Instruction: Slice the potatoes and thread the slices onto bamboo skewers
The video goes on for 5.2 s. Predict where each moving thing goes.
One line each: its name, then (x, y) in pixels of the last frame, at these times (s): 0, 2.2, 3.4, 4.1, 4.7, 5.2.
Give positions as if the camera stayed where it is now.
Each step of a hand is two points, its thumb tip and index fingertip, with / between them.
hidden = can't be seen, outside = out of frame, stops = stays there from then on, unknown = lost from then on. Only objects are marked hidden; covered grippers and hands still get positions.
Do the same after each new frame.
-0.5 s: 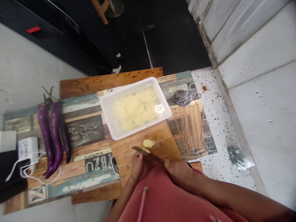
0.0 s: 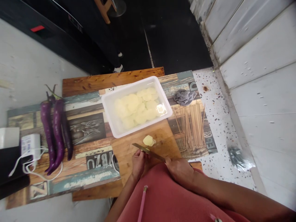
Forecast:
cleaver with wooden handle: (150, 152) hidden (154, 158) (149, 153) (150, 152) (153, 154)

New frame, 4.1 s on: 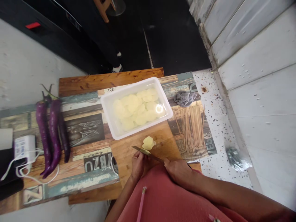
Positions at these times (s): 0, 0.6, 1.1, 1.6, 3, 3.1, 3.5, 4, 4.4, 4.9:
cleaver with wooden handle: (149, 154) (150, 154) (153, 156) (153, 156) (142, 148) (142, 148) (147, 151) (148, 152) (149, 152) (144, 150)
right hand: (169, 166)/(167, 166) (171, 166)/(168, 165) (176, 170)/(173, 170) (176, 169)/(174, 169) (157, 157)/(158, 156) (157, 158)/(158, 156) (165, 160)/(166, 160) (166, 162)/(167, 161) (166, 162)/(168, 163) (160, 159)/(161, 158)

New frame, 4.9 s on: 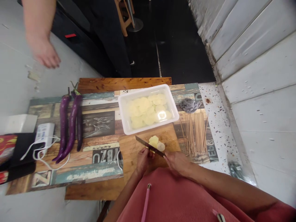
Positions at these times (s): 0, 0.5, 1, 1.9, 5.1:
cleaver with wooden handle: (151, 147) (153, 148) (149, 145) (148, 147) (144, 152)
right hand: (165, 157)/(165, 156) (167, 158)/(167, 157) (163, 156)/(163, 156) (162, 158)/(162, 157) (163, 163)/(161, 162)

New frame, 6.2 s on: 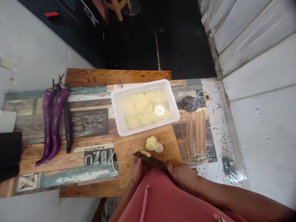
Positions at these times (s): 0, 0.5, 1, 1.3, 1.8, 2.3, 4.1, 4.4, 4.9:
cleaver with wooden handle: (151, 160) (147, 157) (143, 149) (155, 139) (174, 141) (181, 140) (183, 146) (183, 146) (188, 140)
peeled potato piece: (145, 154) (145, 154) (146, 154) (148, 149) hidden hidden hidden hidden hidden
small pile of potato slices: (153, 144) (153, 144) (153, 144) (153, 144) (157, 146) (159, 148) hidden hidden hidden
right hand: (174, 172)/(171, 171) (168, 167)/(166, 168) (162, 160)/(162, 159) (172, 154)/(172, 153) (190, 158)/(188, 157) (197, 159)/(195, 159) (200, 163)/(199, 158) (199, 163)/(199, 159) (203, 158)/(204, 152)

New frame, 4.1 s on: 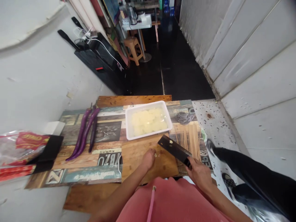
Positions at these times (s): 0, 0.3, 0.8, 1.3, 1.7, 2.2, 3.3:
cleaver with wooden handle: (175, 150) (174, 149) (179, 144) (180, 145) (175, 141) (167, 141) (125, 158)
left hand: (153, 156)/(156, 155) (155, 157)/(158, 157) (147, 134)/(148, 129) (162, 157)/(165, 158) (151, 131)/(153, 125) (144, 127)/(142, 124) (132, 163)/(140, 161)
right hand: (188, 165)/(188, 160) (187, 164)/(188, 160) (190, 159)/(191, 154) (192, 160)/(193, 156) (189, 155)/(190, 149) (184, 151)/(182, 145) (141, 170)/(137, 161)

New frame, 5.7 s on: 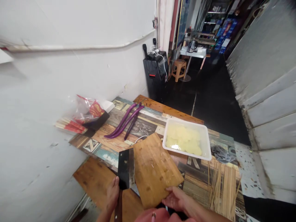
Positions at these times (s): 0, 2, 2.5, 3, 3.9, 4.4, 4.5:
cleaver with wooden handle: (126, 170) (142, 139) stops
wooden cutting board: (155, 170) (141, 146) stops
white plastic tub of potato slices: (187, 139) (187, 139) (187, 139) (187, 139) (183, 145) (181, 159) (181, 161)
left hand: (118, 177)/(121, 177) (155, 175)/(160, 169) unknown

